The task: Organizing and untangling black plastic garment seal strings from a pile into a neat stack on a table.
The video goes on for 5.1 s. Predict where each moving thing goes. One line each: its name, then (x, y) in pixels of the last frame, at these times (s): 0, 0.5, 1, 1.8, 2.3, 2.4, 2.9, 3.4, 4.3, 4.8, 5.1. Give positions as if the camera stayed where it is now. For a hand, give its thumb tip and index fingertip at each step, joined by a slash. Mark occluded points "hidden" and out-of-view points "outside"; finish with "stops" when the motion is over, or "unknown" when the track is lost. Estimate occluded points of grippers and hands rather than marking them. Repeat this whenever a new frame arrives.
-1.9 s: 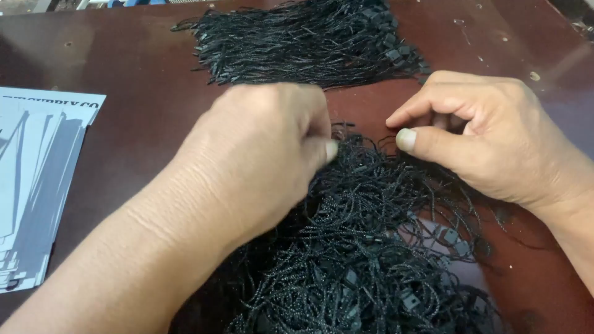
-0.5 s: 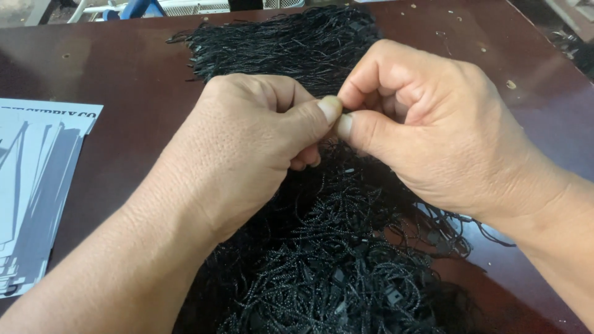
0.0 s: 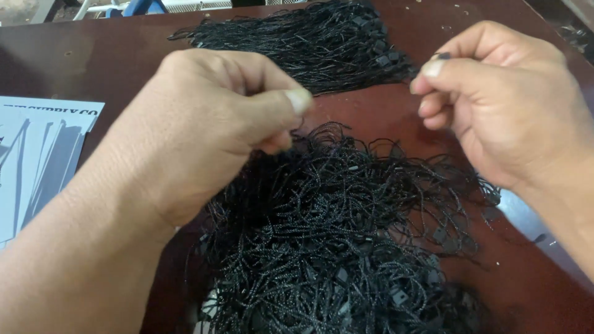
black seal string: (364, 82) (321, 61) (317, 47) (311, 41) hidden hidden hidden hidden hidden hidden hidden
black seal string: hidden hidden hidden hidden hidden hidden hidden hidden (387, 153) (395, 135) (371, 112)
left hand: (301, 104)/(305, 125) (211, 63)/(221, 88) (209, 51)/(203, 81) (206, 50)/(211, 61) (201, 54)/(210, 63) (203, 56)/(210, 66) (255, 72)/(275, 67) (319, 128)/(315, 139) (312, 118)/(316, 135) (317, 92)/(324, 100) (390, 120)/(386, 78)
right hand: (426, 70)/(440, 71) (434, 47)/(414, 50) (422, 28)/(423, 28) (407, 32)/(403, 27) (422, 31)/(416, 30) (428, 34)/(420, 27) (411, 118)/(397, 104) (413, 114)/(390, 123) (398, 134)/(406, 142) (406, 114)/(400, 112) (369, 96)/(347, 87)

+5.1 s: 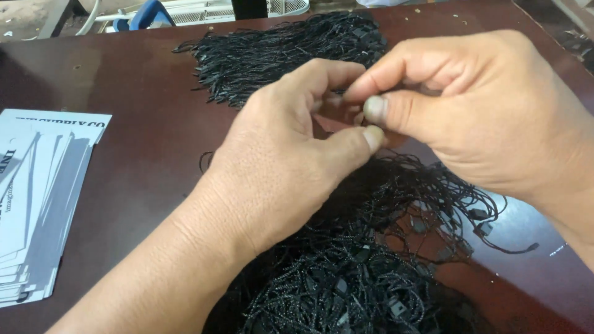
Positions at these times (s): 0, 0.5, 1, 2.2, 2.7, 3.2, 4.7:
black seal string: (366, 125) (355, 110) (343, 79) (309, 49) (306, 59) hidden hidden
left hand: (384, 134)/(380, 92) (385, 125)/(383, 115) (260, 87)/(262, 111) (213, 62)/(220, 77) (215, 70)/(220, 79) (192, 63)/(201, 66) (270, 144)/(258, 153)
right hand: (364, 108)/(343, 100) (348, 57)/(348, 77) (427, 52)/(425, 46) (398, 29)/(397, 32) (394, 42)/(391, 43) (423, 38)/(427, 25) (371, 146)/(360, 149)

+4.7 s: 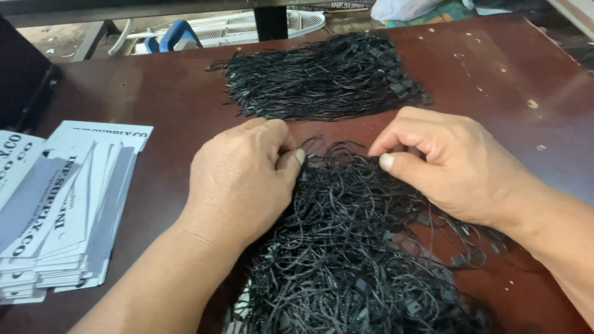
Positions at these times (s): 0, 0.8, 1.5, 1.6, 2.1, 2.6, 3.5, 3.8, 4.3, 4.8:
black seal string: hidden (399, 151) (400, 154) (401, 155) (384, 152) (402, 128) (401, 127) (368, 113) (345, 111) (332, 105)
left hand: (293, 156)/(283, 164) (294, 152)/(288, 161) (297, 156)/(285, 162) (306, 156)/(290, 150) (359, 141)/(342, 80) (422, 130)/(398, 128) (373, 143)/(378, 158) (283, 130)/(289, 141) (239, 122)/(244, 135) (228, 111)/(232, 127)
right hand: (388, 159)/(378, 162) (404, 131)/(398, 131) (406, 135)/(404, 134) (410, 137)/(402, 133) (386, 131)/(384, 123) (406, 109)/(401, 92) unknown

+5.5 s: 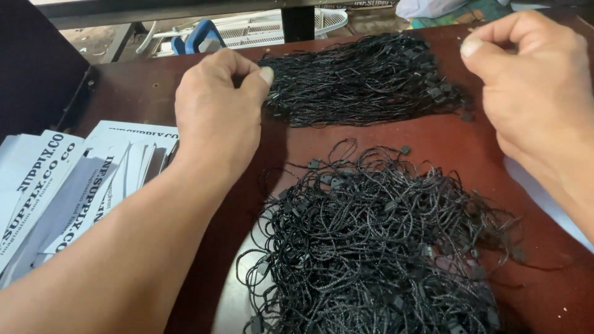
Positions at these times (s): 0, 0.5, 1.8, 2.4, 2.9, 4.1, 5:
black seal string: hidden hidden hidden (421, 182) (431, 153) (394, 132) (420, 131)
left hand: (264, 72)/(260, 91) (262, 76)/(266, 92) (324, 161)/(319, 164) (315, 171)/(309, 176) (296, 142)/(312, 132) (409, 150)/(406, 128) (403, 143)/(402, 171)
right hand: (468, 43)/(472, 44) (452, 50)/(451, 50) (414, 170)/(399, 157) (425, 174)/(416, 176) (445, 150)/(434, 131) (399, 115)/(405, 95) (437, 92)/(446, 75)

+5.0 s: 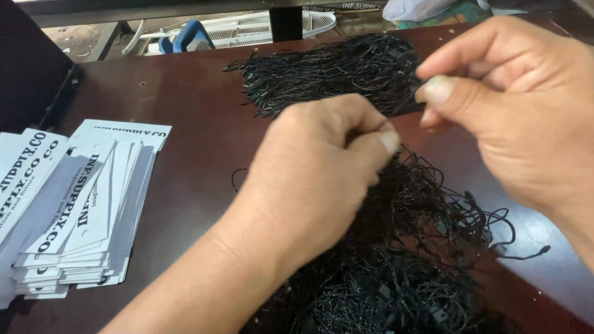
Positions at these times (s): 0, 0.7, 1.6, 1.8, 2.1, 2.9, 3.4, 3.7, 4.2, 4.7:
black seal string: (405, 125) (363, 120) (373, 119) (369, 119) (360, 96) (342, 74) (340, 71) (341, 72) hidden hidden
left hand: (388, 136)/(388, 163) (267, 129)/(255, 156) (273, 129)/(277, 143) (261, 123)/(266, 142) (256, 93)/(258, 117) (253, 76)/(255, 93) (248, 76)/(258, 89) (248, 80)/(252, 84) (308, 145)/(316, 151) (324, 163)/(321, 172)
right hand: (420, 89)/(428, 73) (470, 101)/(476, 103) (477, 112)/(479, 108) (475, 108)/(478, 106) (466, 86)/(468, 86) (426, 69)/(424, 69) (422, 68)/(421, 67) (427, 63)/(423, 62) (392, 176)/(378, 165) (414, 149)/(403, 145)

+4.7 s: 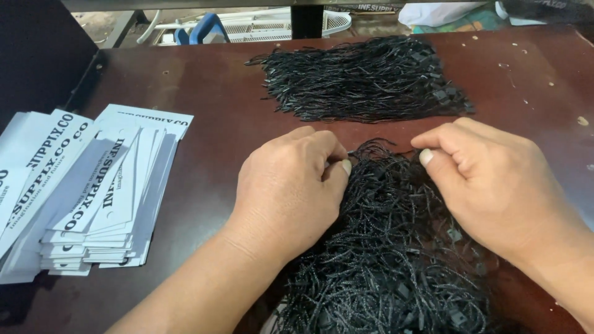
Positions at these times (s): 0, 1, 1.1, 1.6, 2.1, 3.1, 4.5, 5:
black seal string: hidden (427, 159) (427, 158) (432, 157) (436, 157) (435, 156) (411, 101) (395, 104)
left hand: (341, 162)/(338, 171) (344, 157)/(345, 164) (344, 159)/(345, 164) (345, 159)/(346, 165) (346, 159)/(346, 165) (344, 159)/(346, 166) (406, 88)/(399, 121) (373, 98)/(368, 129)
right hand: (433, 153)/(421, 148) (444, 152)/(435, 146) (444, 150)/(427, 142) (450, 147)/(445, 138) (453, 146)/(444, 132) (444, 146)/(446, 147) (428, 86)/(439, 83) (428, 103)/(417, 100)

